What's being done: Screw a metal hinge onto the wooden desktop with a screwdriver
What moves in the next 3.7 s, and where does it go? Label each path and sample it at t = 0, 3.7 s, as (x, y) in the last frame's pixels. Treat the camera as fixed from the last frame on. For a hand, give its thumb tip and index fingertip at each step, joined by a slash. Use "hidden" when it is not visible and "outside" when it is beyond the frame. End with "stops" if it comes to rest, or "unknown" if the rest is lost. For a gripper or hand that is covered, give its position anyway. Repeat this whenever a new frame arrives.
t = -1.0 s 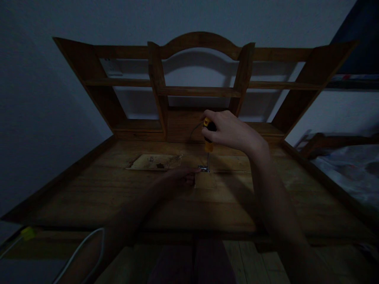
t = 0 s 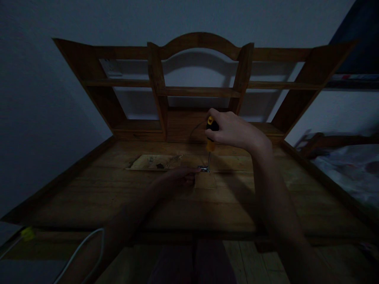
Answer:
right hand: (206, 131)/(208, 124) (197, 129)/(204, 122)

